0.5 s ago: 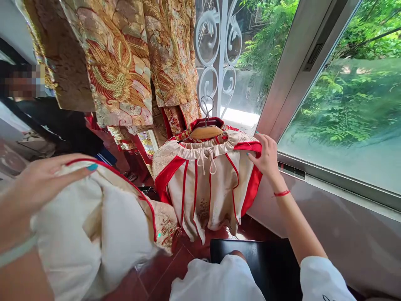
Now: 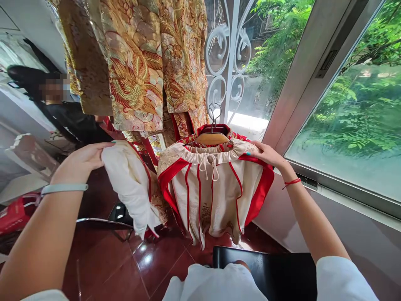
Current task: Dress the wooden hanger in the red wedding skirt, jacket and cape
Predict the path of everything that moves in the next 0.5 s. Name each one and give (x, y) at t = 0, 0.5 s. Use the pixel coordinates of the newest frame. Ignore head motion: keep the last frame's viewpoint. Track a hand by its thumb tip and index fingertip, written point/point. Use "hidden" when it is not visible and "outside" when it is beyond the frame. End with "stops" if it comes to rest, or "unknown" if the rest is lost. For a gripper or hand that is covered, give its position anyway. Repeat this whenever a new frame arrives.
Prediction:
cream embroidered jacket with red trim: (140, 195) (158, 173)
right hand: (245, 155)/(244, 146) (247, 154)/(240, 154)

